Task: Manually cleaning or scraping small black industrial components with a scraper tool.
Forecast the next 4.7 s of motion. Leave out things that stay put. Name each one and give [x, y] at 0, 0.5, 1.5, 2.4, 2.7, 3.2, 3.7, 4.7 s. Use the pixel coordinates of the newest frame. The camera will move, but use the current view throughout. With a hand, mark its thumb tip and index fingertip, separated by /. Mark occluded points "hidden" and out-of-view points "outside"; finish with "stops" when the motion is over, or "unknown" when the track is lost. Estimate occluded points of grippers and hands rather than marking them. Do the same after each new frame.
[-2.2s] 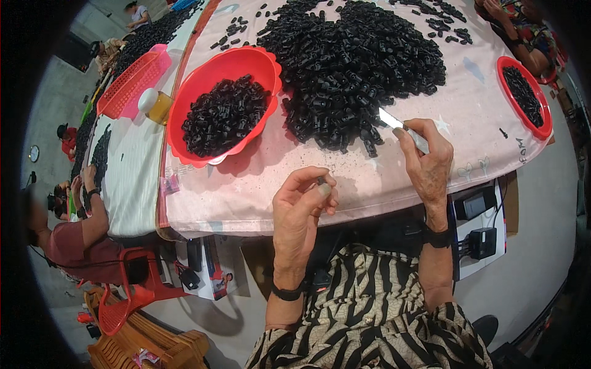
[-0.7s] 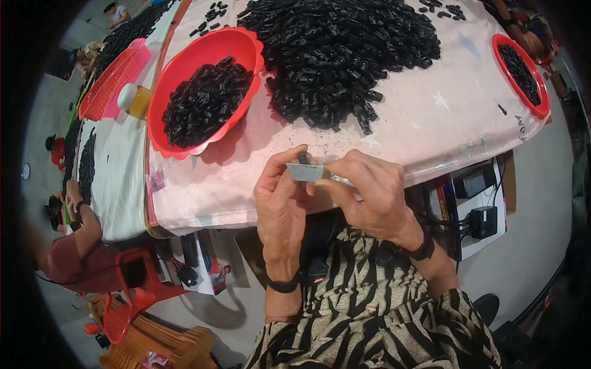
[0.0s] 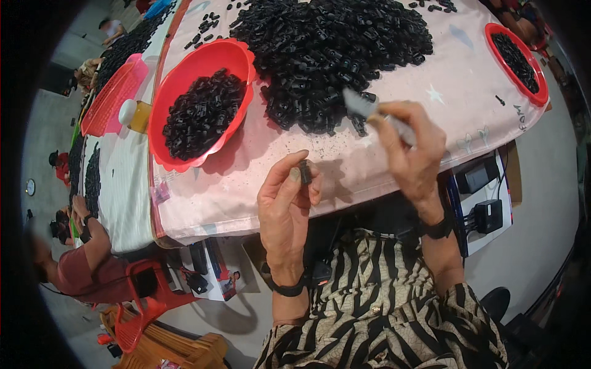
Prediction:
metal scraper knife: [377, 115] [394, 101] [389, 106] [385, 118] [332, 176] [324, 178] [347, 147] [409, 103]
small black plastic component: [305, 173] [311, 183] [313, 173] [304, 174] [303, 163] [302, 165] [314, 175] hidden
left hand: [294, 173]/[301, 154] [305, 177]/[308, 162] [305, 179]/[307, 160] [289, 176]/[298, 160] [289, 175]/[297, 155] [291, 177]/[300, 157] [305, 177]/[311, 160] [364, 128]/[354, 125]
right hand: [375, 119]/[383, 112] [394, 105]/[398, 99] [387, 109]/[393, 102] [384, 119]/[388, 112] [332, 183]/[340, 166] [327, 186]/[334, 171] [344, 155]/[354, 145] [404, 106]/[414, 100]

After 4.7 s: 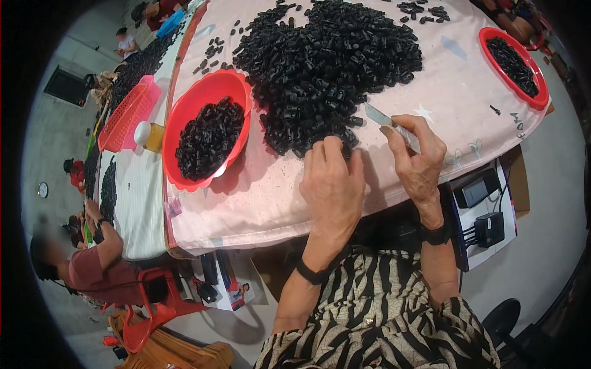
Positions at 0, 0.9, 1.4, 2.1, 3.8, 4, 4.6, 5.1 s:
metal scraper knife: [392, 125] [391, 126] [324, 183] [298, 173] [304, 204] [304, 203] [305, 202] [306, 198]
small black plastic component: hidden [303, 181] [300, 190] [297, 191] [284, 192] [284, 191] [287, 190] [291, 189]
left hand: [352, 152]/[341, 150] [304, 189]/[295, 181] [302, 195]/[294, 184] [294, 201]/[302, 183] [274, 197]/[281, 182] [274, 197]/[281, 183] [278, 197]/[283, 180] [280, 196]/[286, 182]
right hand: [388, 128]/[397, 122] [389, 130]/[395, 123] [324, 187]/[328, 173] [303, 179]/[302, 168] [308, 210]/[313, 198] stops

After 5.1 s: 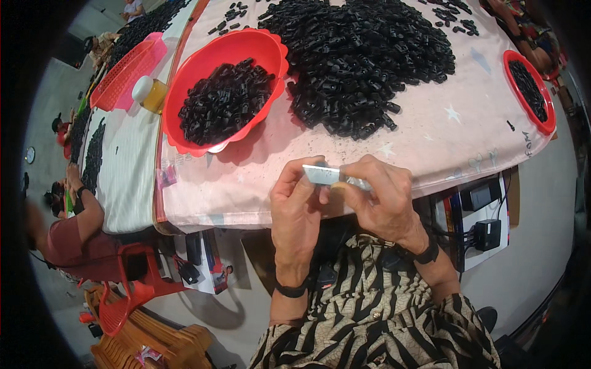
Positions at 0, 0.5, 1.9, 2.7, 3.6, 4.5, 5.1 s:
metal scraper knife: [339, 177] [400, 126] [390, 127] [389, 127] [436, 114] [430, 118] [430, 118]
small black plastic component: hidden hidden hidden hidden hidden [366, 150] [338, 162]
left hand: [308, 171]/[315, 157] [308, 172]/[317, 156] [305, 168]/[318, 159] [308, 170]/[315, 155] [256, 112]/[247, 99] [366, 159]/[366, 136] [340, 171]/[337, 150]
right hand: [339, 186]/[347, 174] [396, 131]/[404, 122] [386, 132]/[395, 124] [384, 133]/[394, 125] [433, 117]/[439, 112] [428, 121]/[436, 116] [426, 121]/[434, 116]

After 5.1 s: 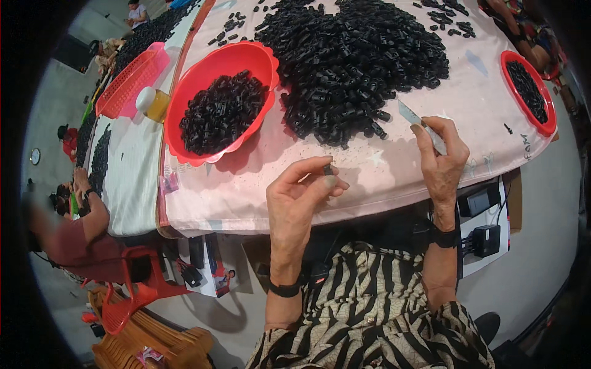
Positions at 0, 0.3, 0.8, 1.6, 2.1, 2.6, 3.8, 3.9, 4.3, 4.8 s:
metal scraper knife: [422, 125] [423, 125] [422, 125] [418, 133] [336, 189] [334, 187] [428, 118] stops
small black plastic component: [328, 172] [320, 177] [317, 175] [312, 175] [313, 173] [313, 173] hidden hidden hidden hidden
left hand: [329, 180]/[327, 159] [312, 171]/[318, 161] [309, 177]/[312, 157] [302, 172]/[310, 159] [300, 178]/[309, 160] [301, 178]/[311, 164] [208, 123]/[208, 116] [223, 124]/[223, 117] [340, 146]/[330, 131] [336, 163]/[334, 153]
right hand: [418, 128]/[426, 123] [419, 128]/[426, 122] [418, 128]/[425, 123] [414, 136]/[421, 130] [338, 196]/[346, 181] [335, 193]/[343, 180] [428, 122]/[434, 117] stops

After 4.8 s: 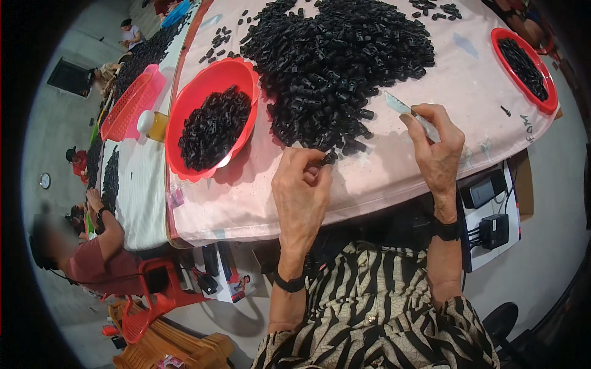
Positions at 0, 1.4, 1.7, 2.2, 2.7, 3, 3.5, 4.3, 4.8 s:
metal scraper knife: [412, 114] [357, 156] [348, 163] [338, 175] [326, 187] [326, 191] [320, 198] [315, 190] [315, 195]
small black plastic component: [328, 159] [301, 171] [294, 173] [294, 176] [300, 177] [299, 182] stops
left hand: [322, 167]/[319, 157] [302, 182]/[295, 168] [291, 185]/[290, 175] [285, 188]/[286, 175] [282, 187]/[291, 177] [287, 189]/[299, 175] [282, 190]/[291, 172] [289, 188]/[295, 170] [283, 188]/[293, 171]
right hand: [409, 117]/[415, 112] [355, 161]/[361, 149] [344, 169]/[350, 156] [337, 181]/[341, 167] [327, 193]/[330, 180] [328, 196]/[331, 181] [320, 205]/[327, 190] [314, 198]/[323, 187] [314, 201]/[323, 189]

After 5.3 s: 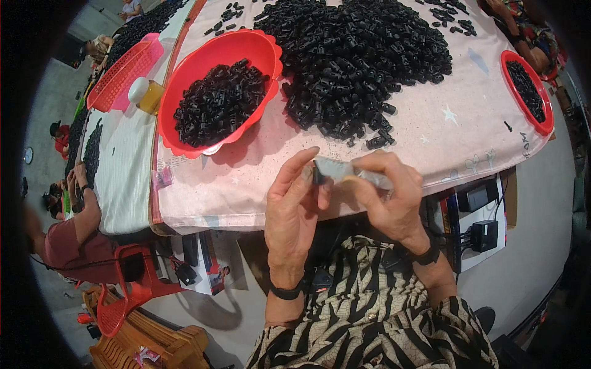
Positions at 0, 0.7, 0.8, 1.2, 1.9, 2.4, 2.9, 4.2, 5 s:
metal scraper knife: [353, 173] [365, 164] [362, 168] [344, 184] [346, 173] [368, 165] [366, 165] [421, 123] [421, 124]
small black plastic component: hidden hidden hidden hidden hidden hidden hidden [377, 145] [330, 165]
left hand: [304, 173]/[312, 151] [318, 180]/[319, 157] [317, 179]/[320, 155] [306, 176]/[314, 151] [314, 174]/[320, 153] [313, 175]/[319, 154] [317, 178]/[321, 158] [369, 151]/[371, 141] [325, 175]/[324, 165]
right hand: [348, 179]/[358, 167] [362, 169]/[371, 158] [360, 174]/[367, 162] [344, 191]/[353, 176] [346, 180]/[358, 169] [366, 171]/[374, 159] [364, 172]/[371, 160] [417, 128]/[425, 120] [415, 127]/[424, 121]

